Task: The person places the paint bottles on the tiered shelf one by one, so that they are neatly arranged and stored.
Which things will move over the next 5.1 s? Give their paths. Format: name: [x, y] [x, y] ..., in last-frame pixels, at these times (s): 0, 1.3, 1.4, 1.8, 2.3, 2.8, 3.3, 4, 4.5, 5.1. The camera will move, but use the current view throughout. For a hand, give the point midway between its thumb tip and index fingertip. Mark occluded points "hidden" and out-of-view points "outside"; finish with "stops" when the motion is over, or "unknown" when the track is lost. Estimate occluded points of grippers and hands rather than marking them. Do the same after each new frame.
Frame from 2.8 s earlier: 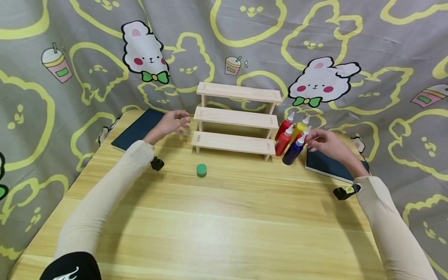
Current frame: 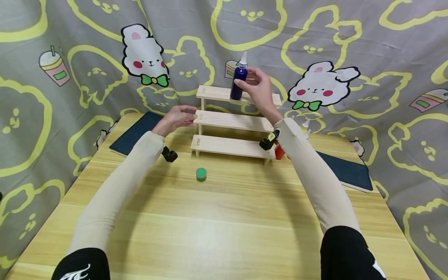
blue paint bottle: [239, 82] [223, 78] stops
orange-red paint bottle: [279, 152] [279, 152] [279, 152] [279, 152] [279, 152] [279, 152] [283, 146] [283, 144] [282, 121] [267, 90]
right hand: [240, 74] [229, 80] [233, 81] [256, 90] [286, 113] [291, 132] [287, 141] [285, 141] [286, 112] [272, 77]

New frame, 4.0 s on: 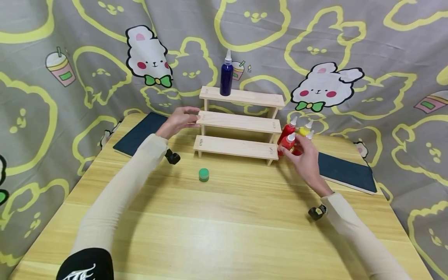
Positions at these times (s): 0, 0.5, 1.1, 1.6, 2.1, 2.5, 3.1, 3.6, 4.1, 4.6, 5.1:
orange-red paint bottle: [286, 145] [286, 122] [271, 91] [254, 83] [245, 81] stops
right hand: [288, 142] [289, 112] [275, 78] [255, 69] [245, 70] [244, 71] [247, 86] [268, 91] [292, 114] [315, 132] [312, 140]

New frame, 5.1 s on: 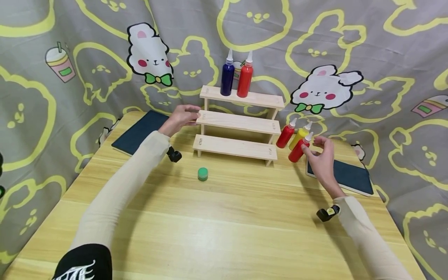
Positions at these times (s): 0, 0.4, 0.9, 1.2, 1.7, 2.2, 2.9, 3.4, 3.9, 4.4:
red paint bottle: [298, 150] [299, 149] [301, 144] [302, 132] [292, 108] [279, 92] [264, 84] stops
right hand: [311, 141] [304, 144] [305, 138] [306, 124] [295, 98] [283, 82] [266, 73] [263, 72] [266, 79] [286, 94]

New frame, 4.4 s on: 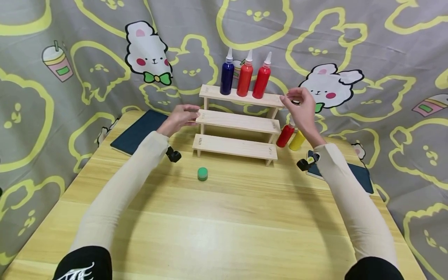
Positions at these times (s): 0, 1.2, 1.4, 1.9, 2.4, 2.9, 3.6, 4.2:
yellow paint bottle: [298, 140] [298, 140] [300, 138] [300, 139] [310, 132] [310, 114] [259, 108] [231, 106]
right hand: [286, 93] [309, 129] [307, 131] [304, 134] [313, 126] [316, 104] [261, 99] [232, 97]

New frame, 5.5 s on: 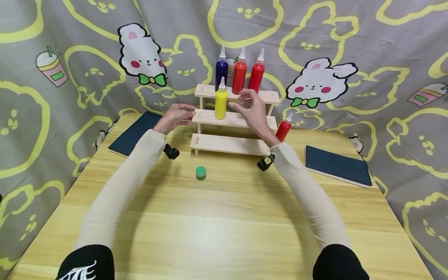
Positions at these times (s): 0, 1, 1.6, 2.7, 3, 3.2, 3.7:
red paint bottle: [283, 131] [283, 131] [281, 131] [286, 118] [281, 109] [267, 110] [241, 106]
right hand: [235, 97] [299, 113] [288, 125] [296, 110] [287, 102] [273, 101] [246, 98]

